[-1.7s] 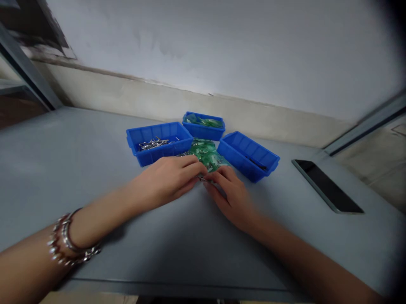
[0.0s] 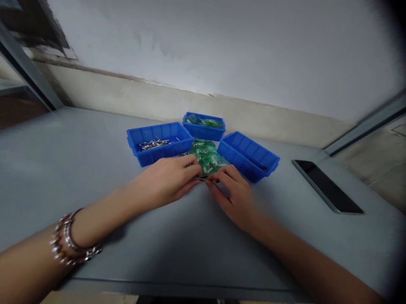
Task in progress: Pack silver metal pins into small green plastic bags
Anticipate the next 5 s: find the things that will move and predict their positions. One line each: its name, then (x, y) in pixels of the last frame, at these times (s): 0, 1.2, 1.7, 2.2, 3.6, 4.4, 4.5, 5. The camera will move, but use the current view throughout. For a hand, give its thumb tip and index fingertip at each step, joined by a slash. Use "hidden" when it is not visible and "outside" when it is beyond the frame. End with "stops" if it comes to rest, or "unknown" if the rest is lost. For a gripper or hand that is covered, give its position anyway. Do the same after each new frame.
silver metal pin: (202, 179) (203, 179) (202, 178) (195, 148) hidden hidden hidden hidden
left hand: (199, 179)/(196, 180) (193, 172)/(194, 175) (196, 179)/(193, 178) (188, 151)/(185, 151) (175, 142)/(171, 139) (299, 125)/(297, 126) (317, 138)/(308, 142) (255, 199)/(255, 198)
right hand: (211, 181)/(206, 185) (213, 181)/(207, 185) (216, 179)/(210, 182) (215, 186)/(210, 178) (217, 195)/(208, 189) (218, 197)/(205, 189) (217, 200)/(203, 183) (223, 194)/(216, 195)

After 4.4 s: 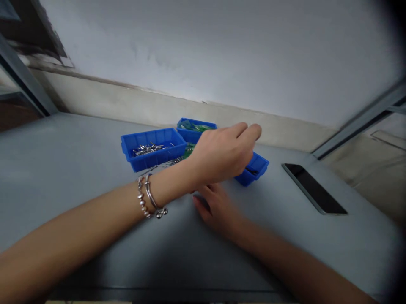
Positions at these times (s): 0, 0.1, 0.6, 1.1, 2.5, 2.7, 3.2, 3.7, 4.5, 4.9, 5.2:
left hand: (248, 143)/(250, 142) (253, 153)/(254, 154) (216, 197)/(218, 196) (185, 181)/(182, 181) (177, 190)/(181, 190) (172, 194)/(180, 188) (175, 185)/(185, 185) (180, 182)/(189, 186) (184, 183)/(188, 182) (183, 183)/(186, 184) (178, 182)/(179, 186)
right hand: (197, 198)/(187, 192) (196, 200)/(185, 186) (200, 195)/(195, 196) (199, 191)/(193, 181) (192, 190)/(187, 188) (192, 189)/(187, 187) (191, 186)/(187, 180) (189, 184)/(186, 188) (193, 182)/(189, 185) (190, 182)/(188, 186) (184, 187)/(183, 191)

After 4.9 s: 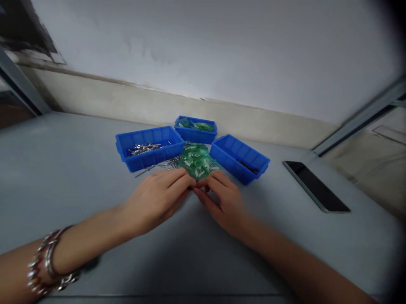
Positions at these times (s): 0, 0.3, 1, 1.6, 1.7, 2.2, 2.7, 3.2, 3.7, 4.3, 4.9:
long black screw: hidden (173, 215) (149, 235) (146, 232) stops
left hand: (188, 190)/(191, 190) (182, 188)/(183, 192) (179, 201)/(182, 199) (173, 188)/(173, 189) (171, 188)/(172, 189) (169, 186)/(167, 185) (170, 189)/(171, 188) (167, 191)/(173, 190) (169, 194)/(179, 192) (174, 192)/(178, 192) (173, 187)/(173, 188)
right hand: (196, 188)/(194, 192) (189, 193)/(188, 197) (191, 193)/(185, 195) (188, 198)/(182, 192) (188, 199)/(182, 194) (186, 199)/(181, 198) (186, 200)/(181, 198) (186, 200)/(181, 198) (187, 194)/(183, 192) (188, 193)/(184, 196) (190, 195)/(186, 194)

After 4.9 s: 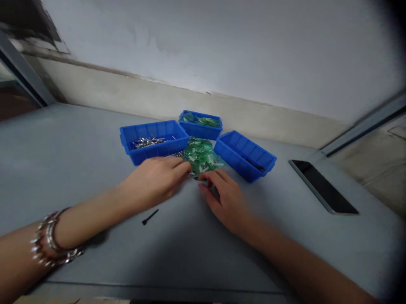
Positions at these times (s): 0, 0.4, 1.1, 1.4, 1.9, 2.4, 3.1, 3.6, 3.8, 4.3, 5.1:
small bunch of silver pins: (192, 175) (155, 147) hidden hidden hidden hidden hidden hidden hidden hidden hidden
silver metal pin: hidden hidden hidden hidden hidden hidden (187, 202) (181, 194) stops
left hand: (184, 174)/(183, 176) (152, 147)/(146, 145) (179, 165)/(172, 164) (182, 186)/(181, 183) (179, 179)/(185, 177) (173, 168)/(180, 173) (192, 180)/(199, 180) (192, 178)/(192, 178) (188, 178)/(191, 179) (187, 166)/(185, 165) (157, 139)/(150, 142)
right hand: (202, 184)/(197, 182) (203, 200)/(196, 198) (206, 193)/(198, 193) (205, 191)/(199, 192) (205, 188)/(199, 191) (202, 185)/(195, 183) (201, 180)/(194, 186) (202, 177)/(202, 191) (203, 176)/(205, 192) (205, 185)/(199, 190) (209, 199)/(203, 187)

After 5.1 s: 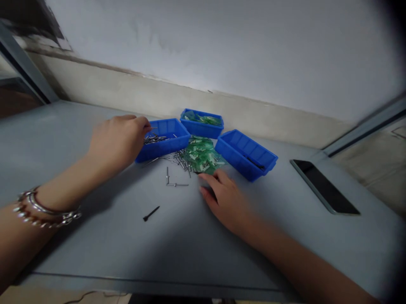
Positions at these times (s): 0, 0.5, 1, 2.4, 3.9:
black screw: (199, 173) (200, 175) (184, 170) stops
left hand: (151, 124)/(145, 130) (151, 131)/(146, 135) (166, 136)/(162, 134) (186, 171)/(180, 173) (181, 178)/(176, 175)
right hand: (204, 188)/(198, 177) (204, 183)/(202, 172) (211, 178)/(201, 169) (194, 170)/(190, 175) (235, 144)/(232, 145)

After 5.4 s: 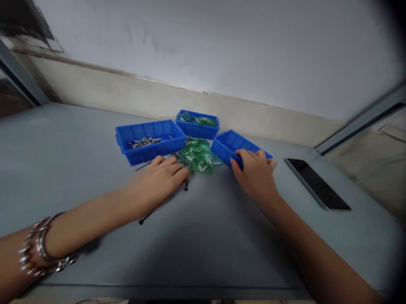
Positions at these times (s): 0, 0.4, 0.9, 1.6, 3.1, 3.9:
left hand: (178, 177)/(180, 184) (185, 177)/(189, 182) (185, 178)/(188, 184) (188, 177)/(194, 176) (187, 178)/(191, 177) (191, 179)/(194, 177)
right hand: (235, 159)/(234, 160) (235, 160)/(234, 158) (235, 160)/(236, 151) (211, 173)/(206, 170) (206, 178)/(200, 182) (206, 179)/(201, 182)

